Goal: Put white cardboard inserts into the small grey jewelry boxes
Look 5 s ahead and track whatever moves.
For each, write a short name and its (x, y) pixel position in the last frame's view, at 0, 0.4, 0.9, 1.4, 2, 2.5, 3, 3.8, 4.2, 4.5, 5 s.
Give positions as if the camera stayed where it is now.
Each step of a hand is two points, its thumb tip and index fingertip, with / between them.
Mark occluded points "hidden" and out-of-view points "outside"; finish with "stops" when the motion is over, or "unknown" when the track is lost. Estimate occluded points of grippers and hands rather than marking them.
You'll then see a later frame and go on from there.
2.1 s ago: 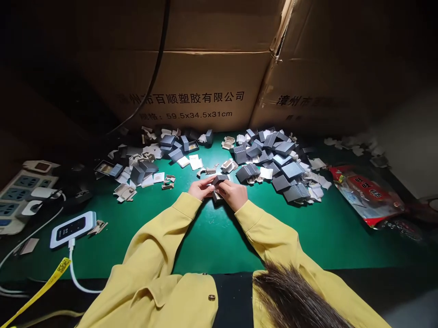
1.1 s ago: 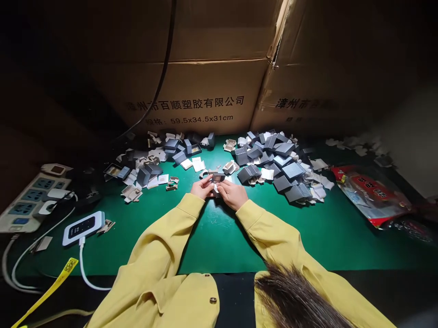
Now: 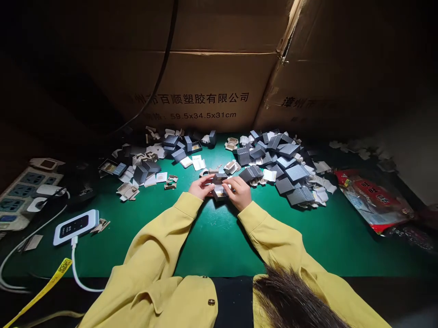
small grey hinged jewelry box: (220, 185) (220, 186) (219, 187) (218, 182) (212, 187) (212, 187) (212, 187) (199, 191) (198, 183) (194, 183) (201, 186)
small white cardboard insert: (219, 189) (221, 186) (223, 184) (225, 181) (230, 163) (222, 177) (214, 167) (201, 153) (212, 172) (210, 173) (204, 176)
left hand: (218, 185)/(215, 175) (219, 185)/(217, 177) (219, 185)/(217, 176) (212, 182)/(211, 173) (199, 184)/(203, 177) (190, 176)/(189, 184) (182, 176)/(169, 159) (195, 192)/(200, 174) (197, 177)/(197, 177) (191, 170)/(197, 171) (199, 178)/(201, 176)
right hand: (224, 183)/(222, 185) (218, 188)/(220, 190) (217, 188)/(220, 186) (224, 178)/(221, 175) (231, 168)/(229, 169) (220, 179)/(217, 170) (206, 166)/(206, 157) (203, 154)/(202, 154) (217, 171)/(214, 172) (216, 171)/(212, 172) (211, 174)/(209, 173)

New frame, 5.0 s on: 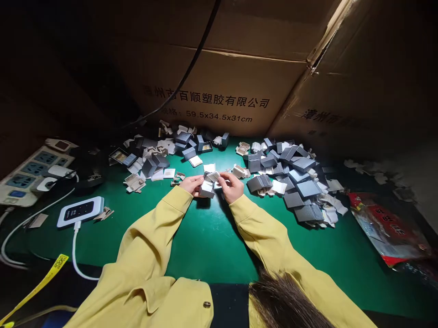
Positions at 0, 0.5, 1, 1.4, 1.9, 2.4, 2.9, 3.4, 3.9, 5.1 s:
white cardboard insert with folding flaps: (240, 171) (240, 171) (240, 171) (240, 171) (240, 171) (239, 170) (230, 176) (219, 178) (217, 178) (210, 180)
left hand: (207, 178)/(208, 177) (209, 179)/(210, 176) (211, 181)/(211, 177) (210, 183)/(211, 177) (213, 185)/(213, 181) (210, 184)/(209, 176) (208, 180)/(206, 169) (212, 181)/(209, 176) (213, 184)/(209, 175) (206, 178)/(204, 179)
right hand: (220, 177)/(218, 175) (215, 180)/(210, 180) (216, 179)/(212, 180) (218, 180)/(219, 175) (219, 181)/(217, 176) (239, 172)/(239, 165) (231, 171)/(230, 169) (220, 179)/(226, 170) (219, 181)/(224, 171) (212, 185)/(214, 173)

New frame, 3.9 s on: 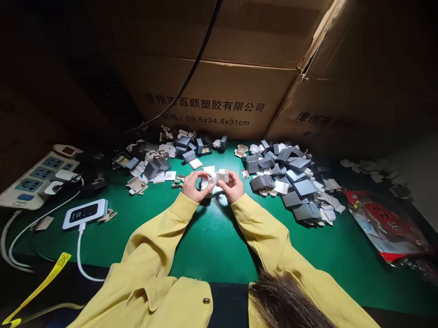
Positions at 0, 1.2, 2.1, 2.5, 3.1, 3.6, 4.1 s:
left hand: (213, 184)/(209, 176) (206, 179)/(204, 181) (208, 179)/(209, 178) (208, 180)/(210, 180) (203, 182)/(202, 167) (207, 193)/(213, 178) (207, 185)/(205, 182)
right hand: (218, 181)/(223, 173) (212, 186)/(213, 175) (213, 189)/(211, 172) (212, 187)/(211, 172) (219, 182)/(219, 174) stops

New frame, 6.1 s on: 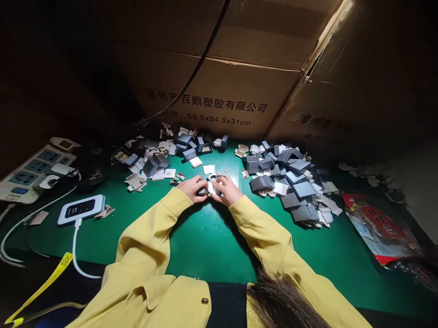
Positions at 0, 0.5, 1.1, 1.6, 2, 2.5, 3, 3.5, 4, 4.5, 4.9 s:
right hand: (213, 195)/(209, 184) (214, 197)/(211, 184) (216, 197)/(213, 195) (212, 195)/(210, 183) (211, 196)/(208, 190) (212, 196)/(208, 193) (213, 194)/(209, 193) (213, 195)/(209, 194) stops

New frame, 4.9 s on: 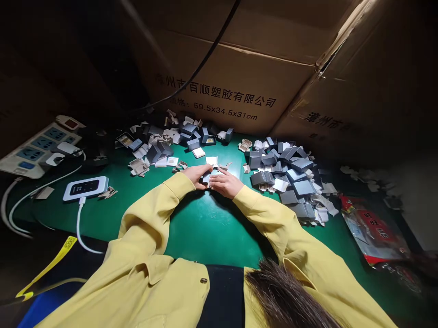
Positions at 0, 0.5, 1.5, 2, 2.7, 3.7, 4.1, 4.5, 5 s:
small grey hinged jewelry box: (207, 179) (211, 181) (223, 179) stops
white cardboard insert with folding flaps: hidden (212, 181) (225, 179) stops
left hand: (207, 185)/(211, 173) (206, 185)/(211, 172) (220, 187)/(223, 180) (221, 186)/(223, 174) (222, 184)/(221, 172) (225, 183)/(222, 172) (224, 186)/(223, 174) (224, 184)/(223, 173) (222, 182)/(224, 170)
right hand: (210, 188)/(209, 188) (220, 183)/(212, 180) (229, 174)/(225, 174) (228, 176)/(226, 171) (225, 178)/(227, 169) (232, 176)/(231, 164) (230, 180)/(230, 169) (229, 176)/(230, 169) (230, 173)/(230, 175)

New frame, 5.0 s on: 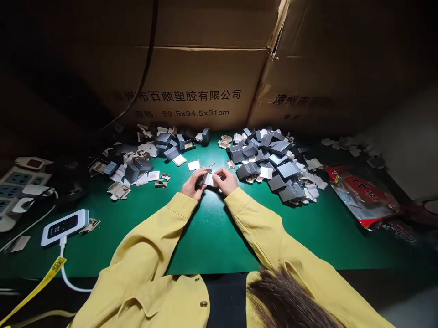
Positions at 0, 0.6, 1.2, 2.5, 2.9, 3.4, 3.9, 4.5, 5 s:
small grey hinged jewelry box: (209, 180) (210, 179) (208, 178) (209, 185) (215, 174) (256, 147) (234, 150) hidden hidden
small grey hinged jewelry box: (142, 166) (142, 166) (142, 166) (142, 166) (142, 166) (142, 166) (142, 166) (143, 168) (158, 166)
left hand: (207, 185)/(206, 173) (208, 186)/(204, 170) (207, 185)/(202, 171) (210, 193)/(210, 182) (218, 180)/(219, 168) (259, 153)/(263, 145) (232, 159)/(234, 147) (145, 171)/(140, 166) (141, 156)/(156, 158)
right hand: (213, 175)/(215, 176) (212, 178)/(214, 169) (214, 181)/(212, 166) (211, 187)/(212, 188) (214, 185)/(210, 171) (263, 157)/(261, 147) (259, 162)/(256, 157) (210, 188)/(210, 190) (194, 164)/(198, 166)

